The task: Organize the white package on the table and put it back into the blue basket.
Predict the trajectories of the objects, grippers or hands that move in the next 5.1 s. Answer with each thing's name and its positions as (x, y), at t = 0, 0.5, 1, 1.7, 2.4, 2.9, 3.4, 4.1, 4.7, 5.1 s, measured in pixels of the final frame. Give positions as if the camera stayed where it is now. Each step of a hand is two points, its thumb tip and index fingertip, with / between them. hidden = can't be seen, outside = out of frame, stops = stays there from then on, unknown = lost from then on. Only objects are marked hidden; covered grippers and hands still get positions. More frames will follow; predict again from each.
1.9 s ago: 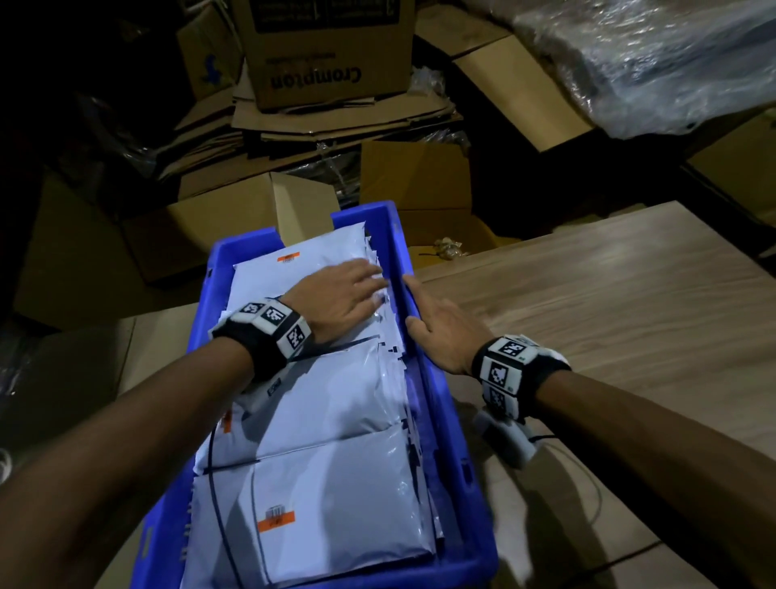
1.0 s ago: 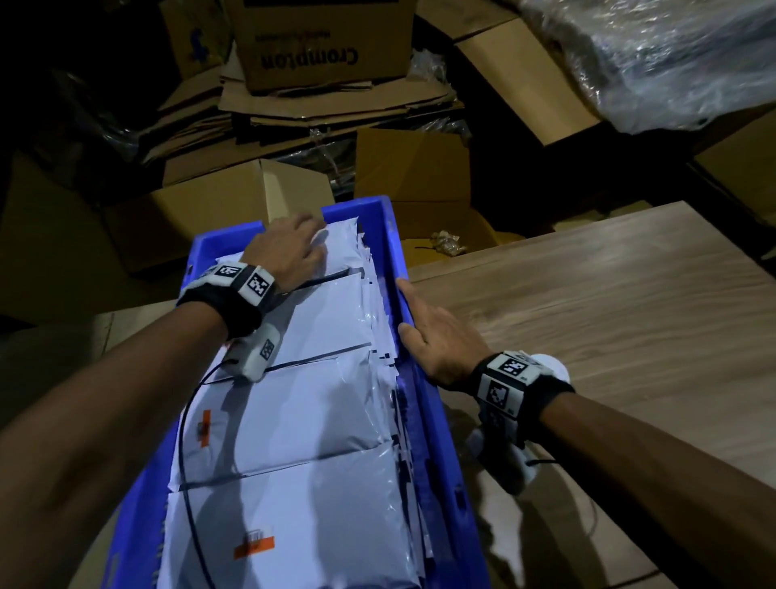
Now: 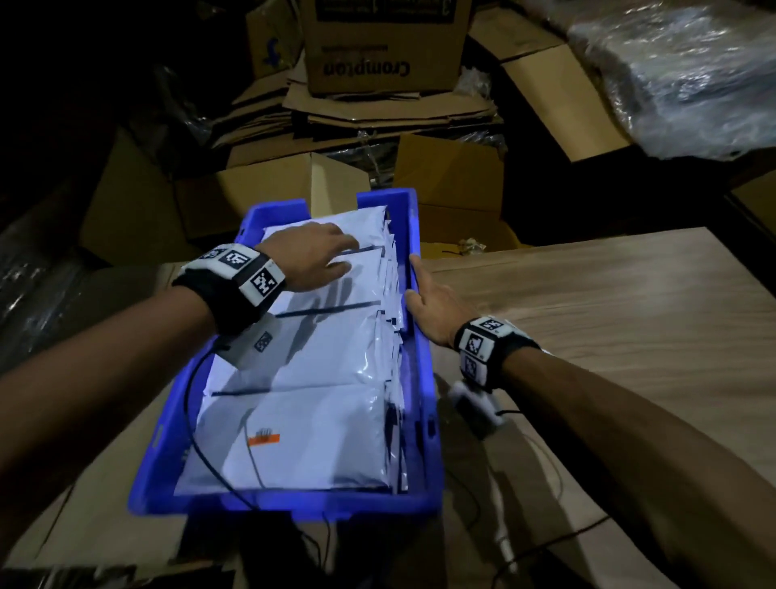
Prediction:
left hand: (348, 266)/(354, 249) (387, 446)/(410, 410) (342, 471)/(392, 456) (349, 437)/(380, 356) (284, 447)/(333, 439) (271, 455)/(323, 427) (212, 456)/(227, 420) (230, 414)/(231, 393) (252, 371)/(253, 342) (264, 371)/(261, 355)
right hand: (407, 288)/(413, 252) (412, 352)/(420, 304) (417, 379)/(419, 338) (414, 380)/(407, 338) (422, 377)/(410, 340) (419, 385)/(419, 350) (349, 466)/(361, 421) (331, 430)/(348, 394) (344, 356)/(344, 343) (350, 365)/(351, 362)

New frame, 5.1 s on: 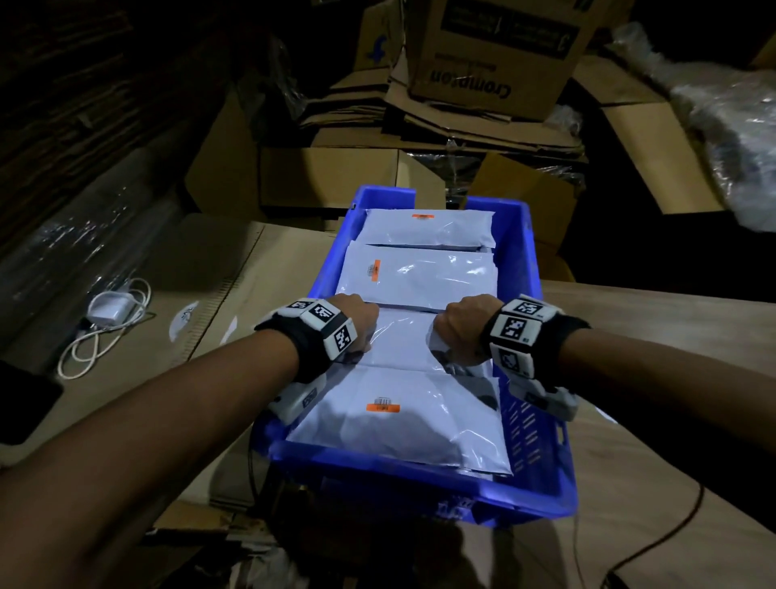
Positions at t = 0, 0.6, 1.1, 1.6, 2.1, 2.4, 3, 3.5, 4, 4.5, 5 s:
left hand: (365, 342)/(362, 327) (368, 300)/(361, 289) (377, 272)/(379, 270) (373, 293)/(377, 278) (397, 220)/(396, 211) (390, 233)/(388, 228) (393, 244)/(390, 236) (428, 199)/(412, 198) (424, 349)/(404, 326) (397, 480)/(363, 470) (427, 499)/(378, 492)
right hand: (458, 356)/(454, 353) (449, 305)/(453, 286) (455, 279)/(447, 274) (453, 294)/(444, 285) (465, 219)/(470, 209) (465, 235)/(463, 226) (461, 242)/(462, 232) (480, 224)/(484, 210) (512, 385)/(510, 346) (481, 505)/(502, 491) (511, 524)/(533, 522)

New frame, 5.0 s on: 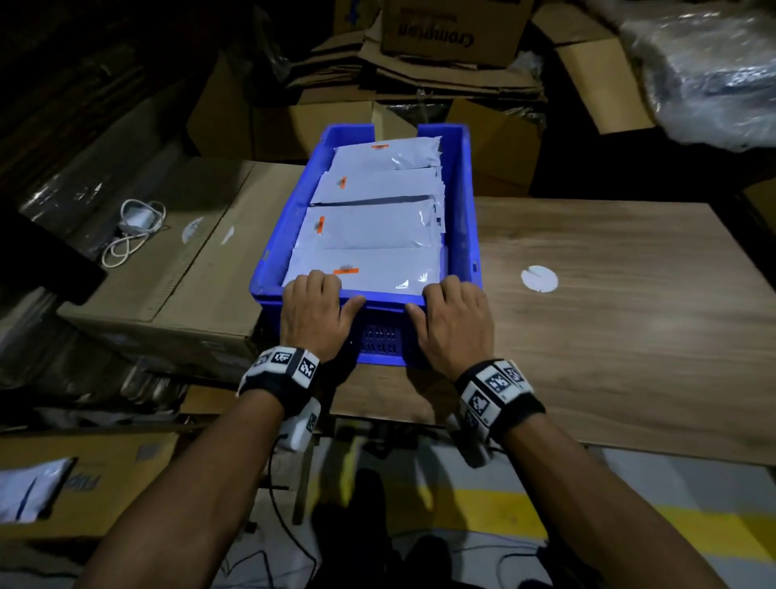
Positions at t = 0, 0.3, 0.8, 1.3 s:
blue plastic basket of white packages: (373, 239) (411, 248) (424, 221) (413, 214)
left hand: (358, 292)/(330, 300) (406, 311)/(379, 317) (415, 264)/(388, 272) (392, 250)/(369, 256)
right hand: (413, 301)/(433, 308) (468, 318)/(489, 324) (470, 270)/(493, 279) (443, 253)/(465, 261)

